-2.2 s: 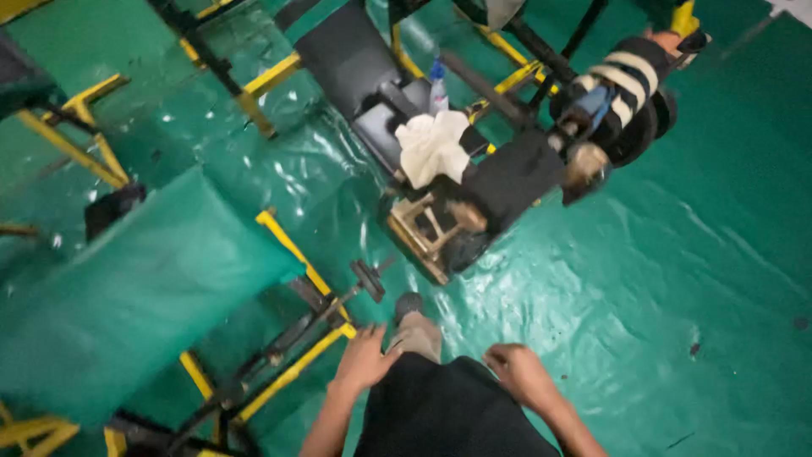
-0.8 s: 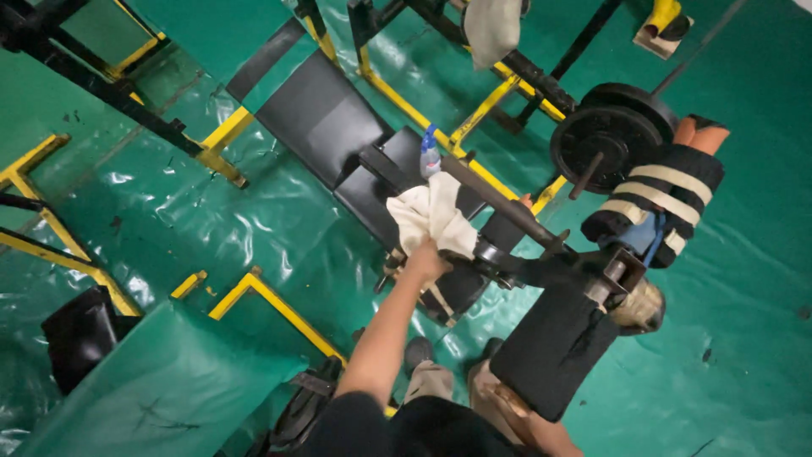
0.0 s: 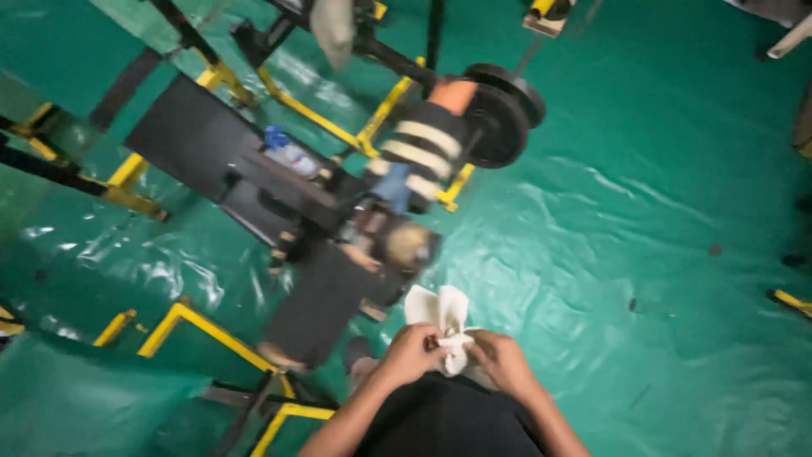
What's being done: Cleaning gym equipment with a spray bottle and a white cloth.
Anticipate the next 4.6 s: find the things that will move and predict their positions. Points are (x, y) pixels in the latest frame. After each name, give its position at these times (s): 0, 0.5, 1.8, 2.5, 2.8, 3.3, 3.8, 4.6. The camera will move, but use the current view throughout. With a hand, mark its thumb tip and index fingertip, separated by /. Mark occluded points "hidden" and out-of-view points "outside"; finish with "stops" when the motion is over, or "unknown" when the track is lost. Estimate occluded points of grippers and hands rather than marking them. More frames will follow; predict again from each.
white cloth: (440, 324) (589, 313) (545, 229) (529, 188) (527, 171) (508, 160) (565, 181) (522, 331)
clear spray bottle with blue trigger: (291, 152) (291, 152) (291, 152) (291, 152) (291, 152) (352, 152) (492, 140) (575, 274)
left hand: (449, 351)/(443, 340) (580, 305)/(557, 309) (536, 247)/(538, 249) (507, 195)/(477, 187) (504, 183)/(476, 187) (503, 178)/(467, 173) (594, 225)/(580, 217) (596, 307)/(548, 272)
right hand: (468, 344)/(468, 335) (609, 296)/(604, 289) (536, 186)/(531, 187) (452, 148)/(442, 128) (387, 132)/(362, 106) (364, 132)/(355, 122) (511, 148)/(509, 140) (597, 265)/(605, 251)

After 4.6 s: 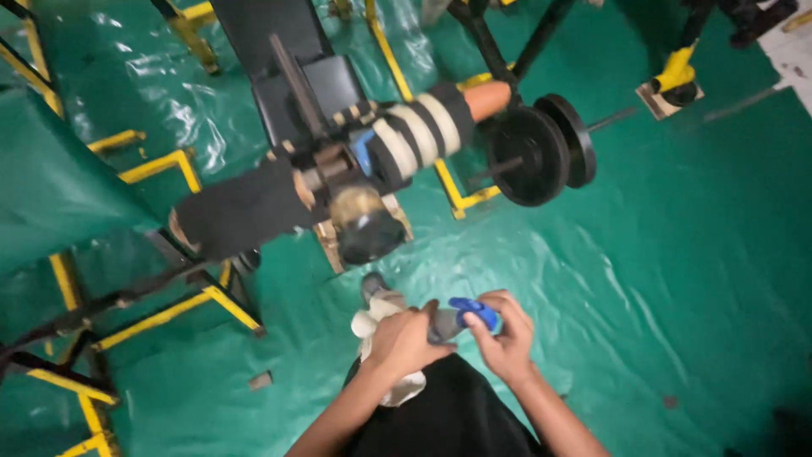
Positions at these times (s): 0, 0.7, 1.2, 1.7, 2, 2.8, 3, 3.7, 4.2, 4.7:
white cloth: (383, 343) (378, 347) (263, 395) (234, 341) (228, 366) (210, 337) (207, 355) (281, 415) (333, 450) (249, 364)
clear spray bottle with blue trigger: (459, 319) (416, 400) (201, 450) (85, 434) (22, 418) (81, 406) (46, 435) outside outside outside
left hand: (455, 354)/(436, 306) (433, 398)/(422, 371) (264, 386)/(281, 345) (222, 363)/(223, 308) (226, 359)/(223, 309) (232, 340)/(239, 336) (227, 344)/(233, 347) (288, 379)/(311, 397) outside/(362, 442) (252, 340)/(289, 333)
right hand: (467, 315)/(479, 306) (426, 349)/(427, 341) (304, 380)/(316, 364) (259, 368)/(264, 350) (241, 344)/(248, 333) (242, 364)/(245, 348) (237, 375)/(234, 359) (325, 431)/(332, 423) (380, 430)/(389, 429) (280, 391)/(292, 384)

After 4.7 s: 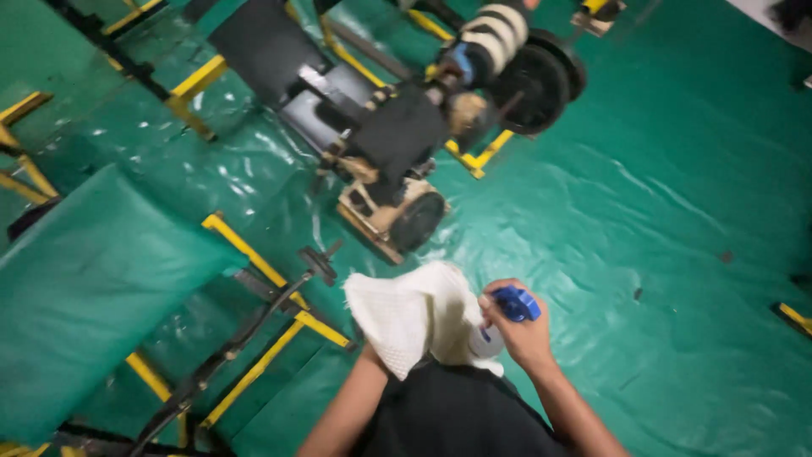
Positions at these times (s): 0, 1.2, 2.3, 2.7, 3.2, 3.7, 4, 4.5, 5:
white cloth: (416, 317) (319, 186) (333, 219) (307, 231) (298, 221) (291, 208) (322, 197) (354, 231) (392, 206)
clear spray bottle with blue trigger: (501, 317) (494, 209) (368, 211) (365, 210) (350, 221) (360, 221) (387, 203) (415, 195) (434, 189)
left hand: (415, 294)/(439, 282) (327, 155)/(331, 159) (326, 231)/(327, 228) (305, 251)/(316, 222) (295, 239)/(300, 227) (285, 225)/(291, 221) (262, 229)/(263, 232) (308, 261)/(318, 260) (358, 281)/(365, 264)
right hand: (482, 301)/(487, 294) (493, 198)/(492, 179) (358, 229)/(351, 191) (342, 215)/(341, 194) (330, 221)/(332, 203) (340, 218)/(358, 192) (378, 185)/(382, 178) (401, 177)/(408, 171) (413, 174)/(419, 164)

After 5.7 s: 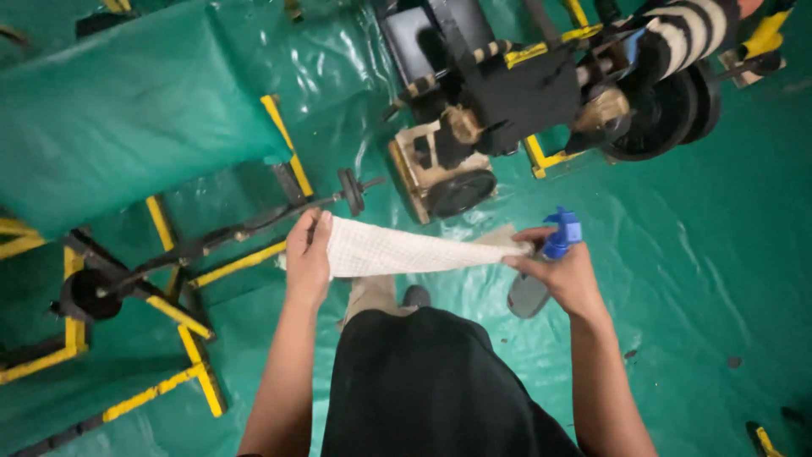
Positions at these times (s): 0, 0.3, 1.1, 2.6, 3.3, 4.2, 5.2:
white cloth: (406, 250) (374, 289) (249, 323) (291, 300) (110, 308) (66, 300) (56, 297)
clear spray bottle with blue trigger: (543, 264) (508, 280) (263, 364) (221, 290) (67, 207) (115, 220) (149, 221)
left hand: (329, 216)/(334, 227) (310, 263)/(306, 262) (263, 324)/(268, 304) (328, 296)/(312, 265) (160, 296)/(147, 274) (103, 283)/(93, 265) (75, 275)/(66, 276)
right hand: (508, 264)/(518, 239) (480, 273)/(482, 250) (243, 388)/(240, 355) (213, 297)/(228, 243) (40, 191)/(50, 177) (84, 205)/(98, 205) (127, 200)/(134, 182)

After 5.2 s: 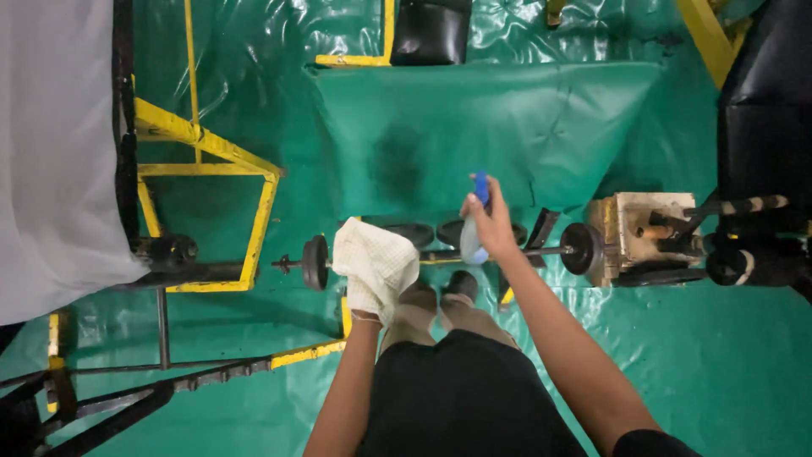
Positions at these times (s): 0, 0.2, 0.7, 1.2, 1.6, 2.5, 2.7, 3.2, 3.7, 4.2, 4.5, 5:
white cloth: (374, 264) (392, 259) (405, 257) (398, 257) (391, 249) (402, 249) (413, 281) (474, 276) (538, 273) (446, 169) (428, 129) (388, 202)
clear spray bottle with blue trigger: (476, 223) (477, 230) (476, 222) (468, 208) (472, 192) (553, 218) (508, 248) (525, 275) (522, 309) (406, 324) (348, 328) (337, 316)
left hand: (399, 250)/(389, 247) (412, 254)/(397, 238) (427, 252)/(409, 230) (401, 254)/(387, 230) (399, 241)/(386, 219) (415, 252)/(406, 239) (423, 267)/(408, 246) (537, 314)/(519, 275) (547, 332)/(525, 298) (433, 340)/(410, 310) (378, 336)/(356, 310) (363, 321)/(341, 297)
right hand: (469, 197)/(473, 178) (469, 207)/(473, 186) (468, 197)/(470, 178) (458, 179)/(460, 163) (461, 155)/(463, 156) (561, 181)/(569, 177) (513, 216)/(516, 200) (543, 272)/(548, 233) (548, 264)/(541, 261) (443, 149)/(446, 112) (389, 135)/(411, 98) (388, 224)/(361, 205)

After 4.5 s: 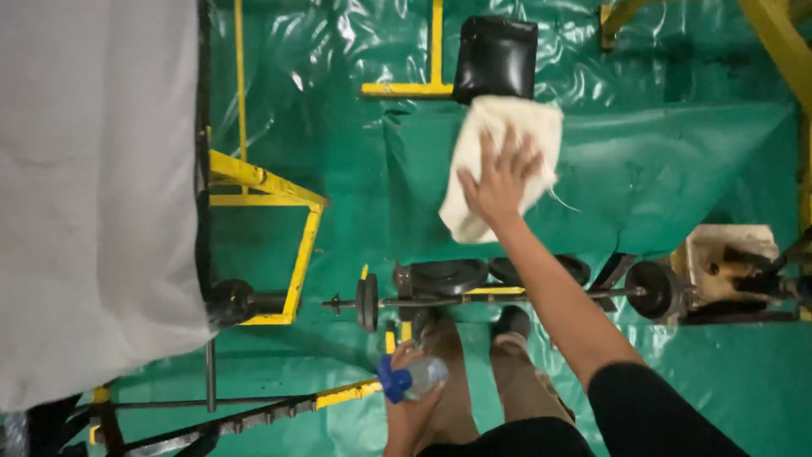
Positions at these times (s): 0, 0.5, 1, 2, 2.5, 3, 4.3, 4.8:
white cloth: (500, 165) (443, 234) (437, 158) (472, 253) (416, 158) (488, 232) (533, 221) (604, 320)
clear spray bottle with blue trigger: (414, 377) (401, 362) (416, 356) (399, 374) (398, 361) (411, 356) (496, 326) (583, 242)
left hand: (445, 386)/(421, 357) (428, 369)/(405, 342) (442, 372)/(427, 346) (422, 381)/(413, 372) (419, 370)/(410, 362) (433, 366)/(426, 355) (519, 333)/(492, 297) (609, 228)/(586, 208)
right hand: (457, 170)/(483, 133) (442, 257)/(416, 238) (416, 191)/(409, 154) (449, 269)/(453, 247) (387, 154)/(380, 116) (480, 257)/(456, 234) (527, 242)/(534, 208) (615, 327)/(624, 299)

